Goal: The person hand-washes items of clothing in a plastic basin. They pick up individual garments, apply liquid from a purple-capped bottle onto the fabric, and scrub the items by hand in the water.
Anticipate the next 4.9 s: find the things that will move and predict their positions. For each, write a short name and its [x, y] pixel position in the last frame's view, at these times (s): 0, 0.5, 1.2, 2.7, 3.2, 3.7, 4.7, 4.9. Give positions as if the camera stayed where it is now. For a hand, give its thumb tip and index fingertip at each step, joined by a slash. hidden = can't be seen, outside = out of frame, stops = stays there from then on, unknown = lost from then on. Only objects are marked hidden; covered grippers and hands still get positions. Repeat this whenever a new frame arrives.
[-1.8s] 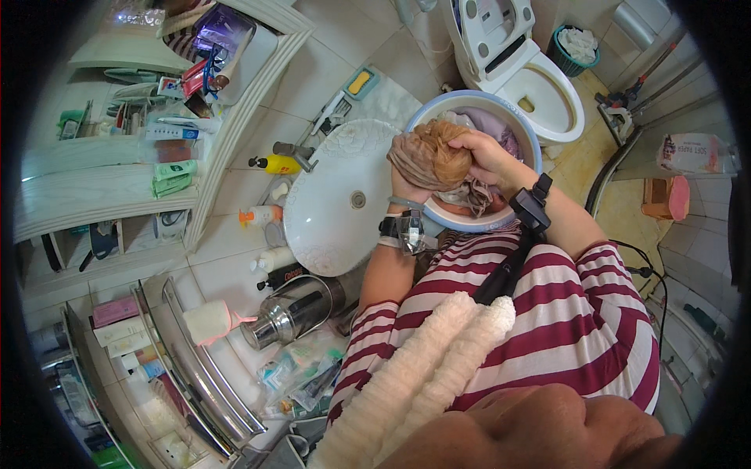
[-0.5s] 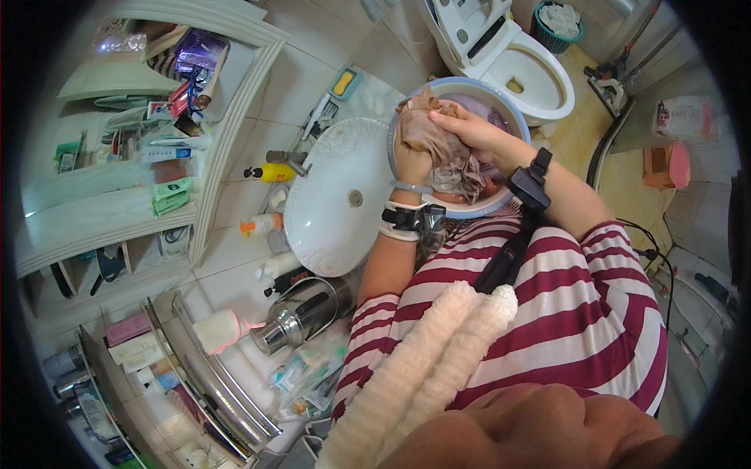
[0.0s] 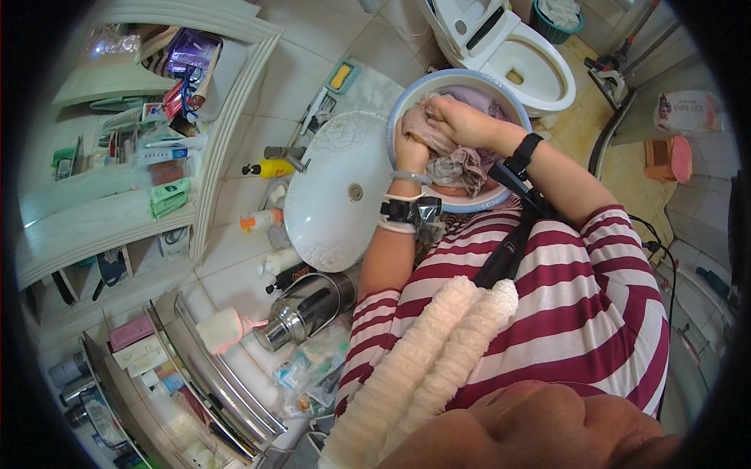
beige garment: [445, 148] [447, 135] [440, 144] [452, 184] stops
light lilac garment: [472, 101] [472, 101] hidden [416, 146] [437, 137] [443, 124] [441, 132] [440, 136]
left hand: [423, 115]/[430, 113] [438, 178]/[431, 134] [445, 191]/[431, 150] [407, 155]/[408, 137] [446, 173]/[418, 136] [452, 189]/[426, 137] [430, 170]/[415, 150] [410, 154]/[408, 141]
right hand: [433, 130]/[430, 114] [485, 152]/[465, 105] [477, 152]/[465, 134] [445, 112]/[430, 94] [463, 169]/[437, 129] [479, 173]/[451, 139] [450, 138]/[461, 131] [449, 105]/[458, 98]

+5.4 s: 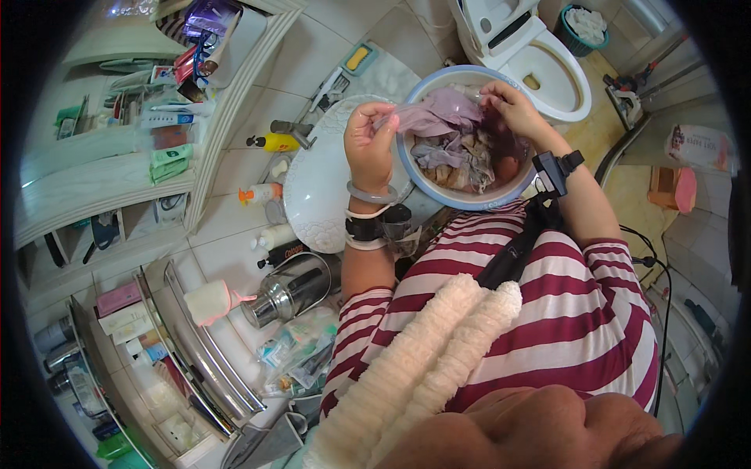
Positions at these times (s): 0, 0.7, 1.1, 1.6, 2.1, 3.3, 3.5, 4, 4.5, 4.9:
mauve underwear: [501, 136] [502, 162] [481, 107] [448, 127] [448, 125] [434, 128] [451, 118] [443, 127] [437, 129] [418, 129]
purple and white detergent bottle: hidden hidden hidden hidden hidden hidden hidden hidden [394, 224] [438, 171]
white bottle cap: hidden hidden hidden hidden hidden hidden hidden hidden [394, 223] [423, 173]
left hand: [394, 118]/[388, 109] [464, 171]/[438, 128] [484, 158]/[463, 114] [398, 123]/[410, 121] [425, 148]/[426, 123] [386, 135]/[382, 111] [392, 139]/[394, 133] [399, 200]/[391, 182] [399, 234]/[390, 218] [432, 186]/[417, 161]
right hand: [490, 104]/[481, 98] [504, 138]/[502, 137] [479, 67]/[458, 66] [482, 89]/[485, 70] [469, 154]/[471, 143] [479, 103]/[486, 99] [491, 91]/[495, 85] [478, 162]/[462, 145] [456, 161]/[448, 152] [446, 192]/[425, 165]

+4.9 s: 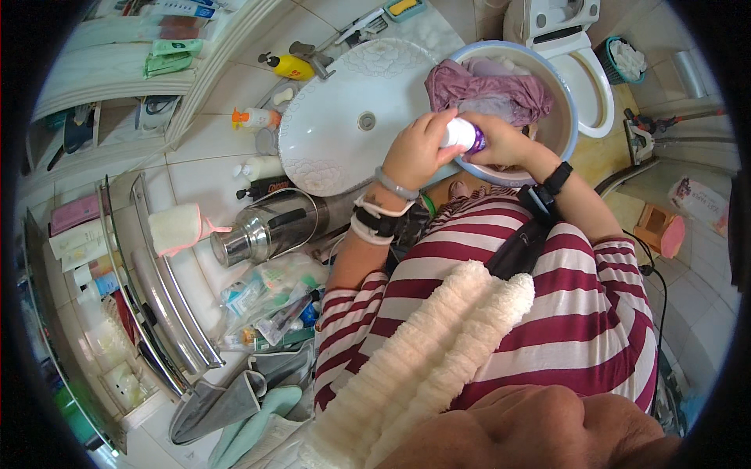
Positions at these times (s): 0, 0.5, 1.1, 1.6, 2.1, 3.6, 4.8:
purple and white detergent bottle: [468, 137] [494, 105] [490, 109] [484, 109] [487, 107] [392, 182] [390, 185]
white bottle cap: [455, 134] [415, 119] [405, 135] [409, 136] [416, 134] [389, 183] [386, 186]
left hand: [460, 149]/[452, 120] [424, 117]/[415, 121] [421, 133]/[409, 134] [426, 134]/[412, 133] [432, 135]/[420, 124] [395, 192]/[381, 177] [458, 98]/[471, 95]
right hand: [469, 161]/[454, 127] [509, 118]/[504, 99] [515, 102]/[504, 88] [510, 103]/[497, 88] [495, 123]/[493, 99] [505, 119]/[516, 143] [491, 114]/[490, 114]

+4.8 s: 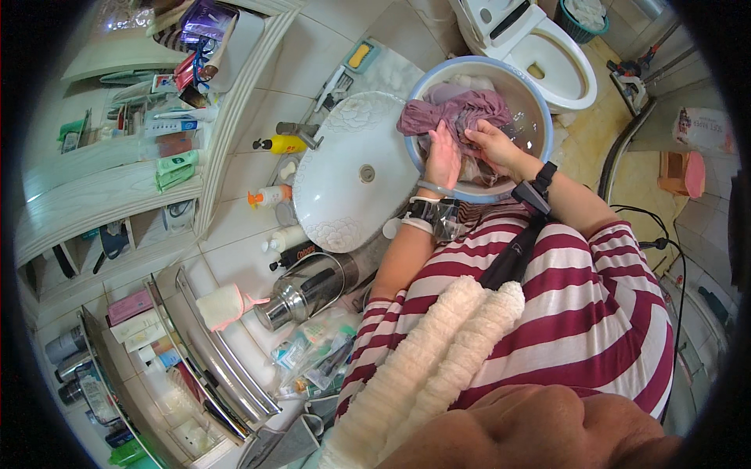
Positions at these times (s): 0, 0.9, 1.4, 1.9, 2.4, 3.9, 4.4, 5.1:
mauve underwear: [455, 115] [460, 118] [457, 124] [469, 132] [466, 137] [465, 118] [477, 112] [479, 111]
left hand: [430, 131]/[445, 120] [430, 144]/[429, 119] [422, 120]/[424, 128] [455, 141]/[440, 140] [450, 133]/[438, 135] [467, 165]/[456, 149] [475, 163]/[466, 142] [471, 149]/[464, 137]
right hand: [466, 133]/[466, 133] [466, 135]/[457, 117] [462, 102]/[464, 90] [472, 123]/[479, 114] [476, 120]/[479, 119] [467, 131]/[461, 123] [467, 124]/[471, 123] [470, 135]/[473, 129]

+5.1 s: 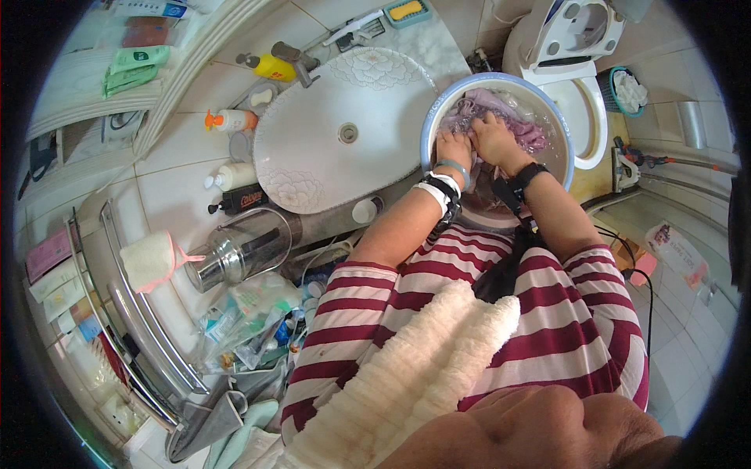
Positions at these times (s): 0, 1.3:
right hand: [472, 138]/[476, 134] [495, 159]/[494, 154]

